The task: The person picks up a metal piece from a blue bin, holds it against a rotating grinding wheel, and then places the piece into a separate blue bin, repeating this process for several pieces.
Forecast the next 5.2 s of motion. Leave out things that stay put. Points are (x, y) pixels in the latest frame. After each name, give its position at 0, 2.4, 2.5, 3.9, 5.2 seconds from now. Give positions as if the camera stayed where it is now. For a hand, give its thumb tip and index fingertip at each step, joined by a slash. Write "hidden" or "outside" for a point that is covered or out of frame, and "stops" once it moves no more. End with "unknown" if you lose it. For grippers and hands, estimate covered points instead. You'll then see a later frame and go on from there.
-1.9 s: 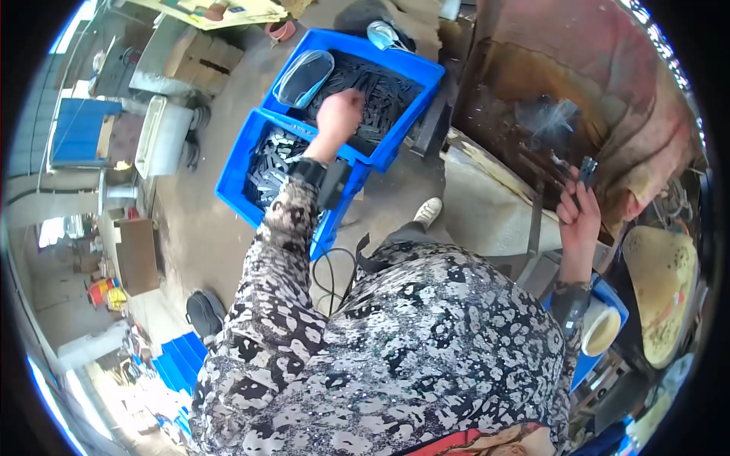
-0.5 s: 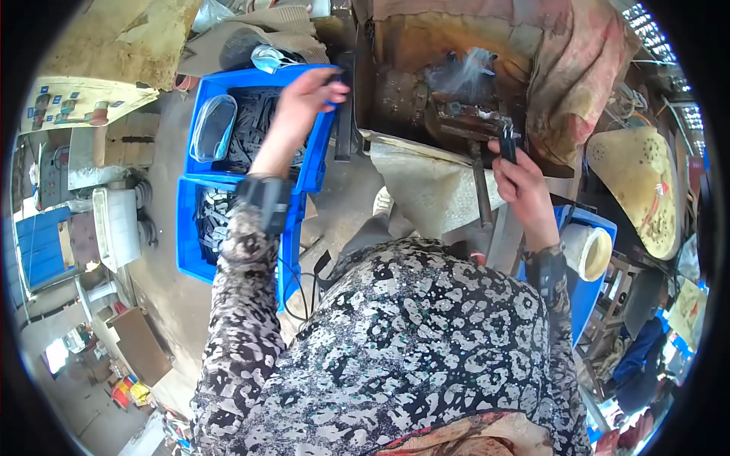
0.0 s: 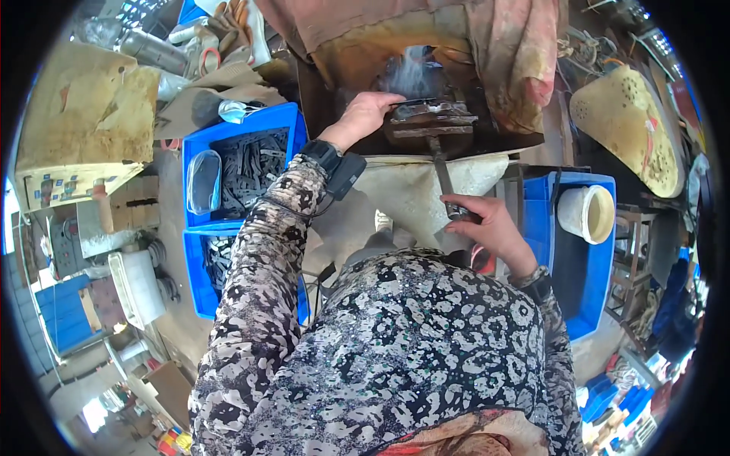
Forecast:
bunch of dark metal strips: (460, 213) (572, 84) (567, 89) (580, 232) (559, 233)
hinged metal clamp with lever: (432, 124) (504, 90) stops
left hand: (388, 106)/(402, 98) (253, 206)/(253, 210) (256, 206)/(253, 209) (420, 99)/(438, 98) (420, 101)/(433, 100)
right hand: (452, 230)/(446, 202) (570, 90)/(575, 78) (566, 99)/(570, 90) (567, 231)/(566, 227) (552, 230)/(557, 236)

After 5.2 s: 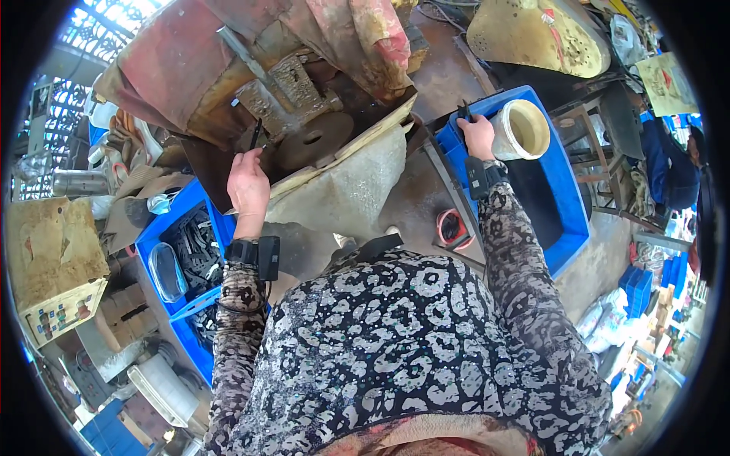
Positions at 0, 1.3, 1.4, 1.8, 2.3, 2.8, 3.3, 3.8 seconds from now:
bunch of dark metal strips: (467, 114) (351, 133) (352, 130) (340, 142) (325, 143) outside (241, 18) (235, 25)
dark flat metal strip: (255, 135) (319, 107) (311, 112) (319, 135) (291, 123) (251, 120) (263, 151) (265, 156)
left hand: (253, 163)/(260, 151) (340, 121)/(337, 130) (336, 122)/(334, 133) (334, 136)/(333, 148) (307, 149)/(312, 133) (254, 168)/(254, 140) (271, 178)/(272, 164) (272, 181)/(274, 171)
right hand: (458, 119)/(469, 117) (353, 156)/(353, 136) (355, 156)/(353, 146) (346, 171)/(345, 167) (342, 163)/(326, 145) (259, 2)/outside (244, 27)/(256, 20) (239, 31)/(252, 24)

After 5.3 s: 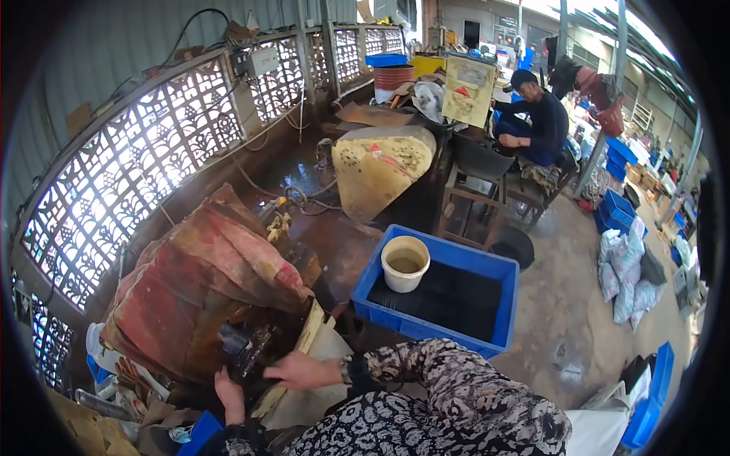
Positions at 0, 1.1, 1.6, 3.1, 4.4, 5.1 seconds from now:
bunch of dark metal strips: hidden (261, 335) (315, 375) (279, 365) (265, 293) (292, 304)
hinged metal clamp with lever: (253, 353) (263, 343) (264, 350) (239, 354) (247, 335) (247, 335)
left hand: (228, 380)/(224, 366) (259, 369)/(256, 369) (233, 368)/(228, 355) (239, 391)/(229, 376) (243, 405)/(235, 395) outside
right hand: (277, 387)/(272, 375) (254, 340)/(253, 344) (315, 388)/(309, 377) (281, 369)/(263, 361) (268, 302)/(271, 300) (291, 316)/(288, 311)

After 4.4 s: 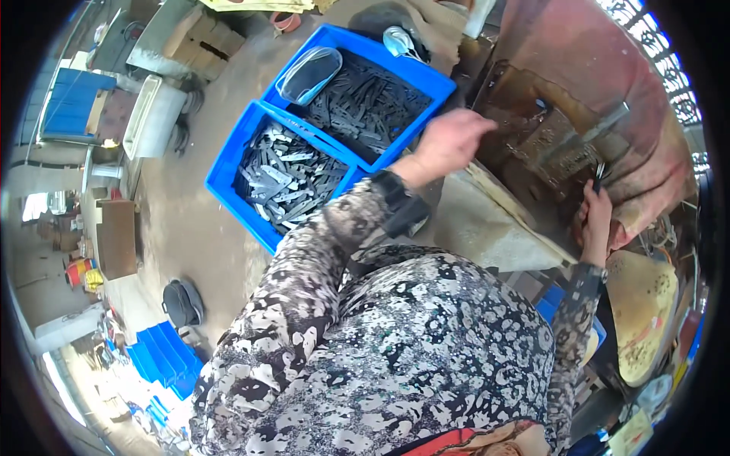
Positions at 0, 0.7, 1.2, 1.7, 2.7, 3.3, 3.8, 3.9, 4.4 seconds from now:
bunch of dark metal strips: (598, 179) (582, 209) (581, 206) (584, 197) (631, 100) (631, 94) (630, 93) stops
dark flat metal strip: hidden hidden (346, 123) (394, 59) (503, 129) hidden hidden hidden hidden
left hand: (474, 136)/(489, 127) (355, 133)/(352, 133) (347, 119)/(346, 114) (388, 82)/(393, 58) (485, 149)/(489, 145) (484, 152)/(486, 147) (479, 150)/(482, 146) stops
right hand: (589, 180)/(589, 183) (570, 205)/(574, 199) (572, 208)/(571, 201) (573, 197)/(574, 204) (622, 95)/(629, 100) (620, 91)/(624, 94) (618, 90)/(622, 91) stops

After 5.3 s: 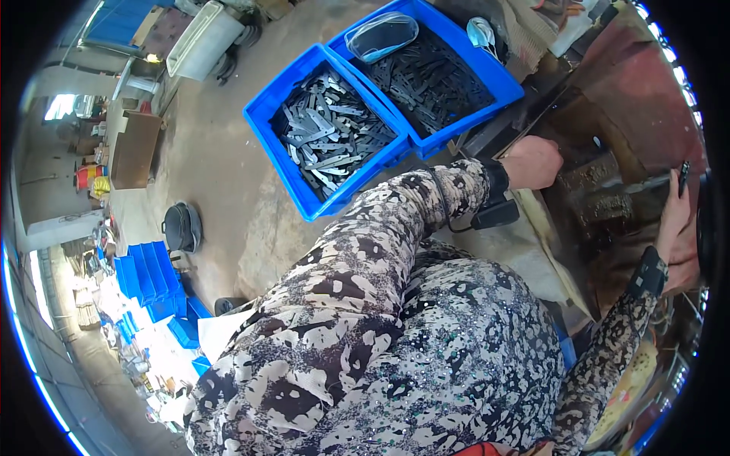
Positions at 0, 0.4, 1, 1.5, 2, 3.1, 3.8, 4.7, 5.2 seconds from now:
bunch of dark metal strips: (683, 179) (683, 175) (575, 273) (529, 272) (585, 244) (519, 279) (615, 275) (683, 243) (586, 293)
hinged metal clamp with lever: (597, 192) (597, 192) (585, 204) (566, 211) (570, 218) (575, 227) (613, 204) (624, 230) (624, 230)
dark flat metal strip: hidden hidden hidden hidden (583, 194) (568, 193) hidden hidden hidden
left hand: (545, 174)/(546, 171) (548, 170)/(549, 169) (565, 161)/(577, 160) (543, 165)/(542, 166) (561, 191)/(555, 186) (550, 172)/(565, 187) (550, 180)/(566, 178) (561, 222)/(565, 219) (598, 277)/(590, 292)
right hand: (674, 173)/(676, 170) (675, 168)/(674, 171) (569, 272)/(581, 261) (523, 275)/(537, 262) (588, 237)/(591, 229) (512, 279)/(526, 268) (607, 262)/(618, 261) (672, 229)/(672, 228) (585, 297)/(584, 282)

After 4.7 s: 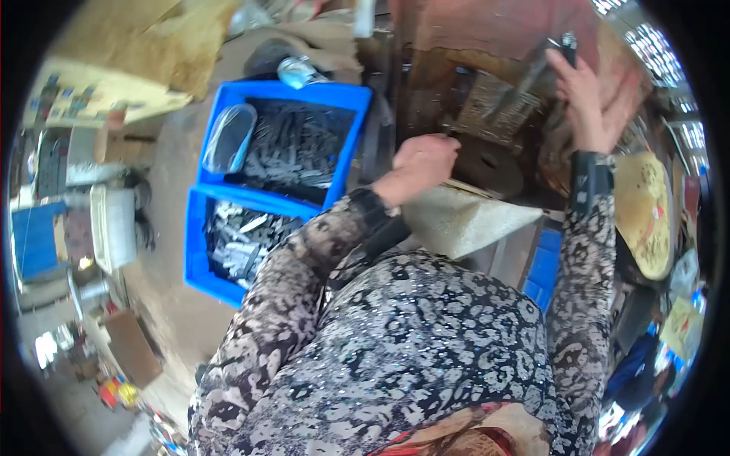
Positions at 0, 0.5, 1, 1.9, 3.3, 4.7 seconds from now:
bunch of dark metal strips: (568, 52) (518, 189) (516, 212) (486, 330) (542, 227) (492, 316)
dark flat metal strip: hidden hidden hidden hidden (522, 181) (455, 113)
left hand: (448, 156)/(451, 150) (514, 169)/(522, 184) (517, 206)/(524, 204) (429, 109)/(436, 100) (520, 181)/(525, 180) (452, 123)/(454, 108)
right hand: (547, 55)/(547, 53) (520, 193)/(509, 182) (507, 231)/(505, 225) (486, 339)/(482, 343) (536, 244)/(527, 248) (488, 315)/(480, 314)

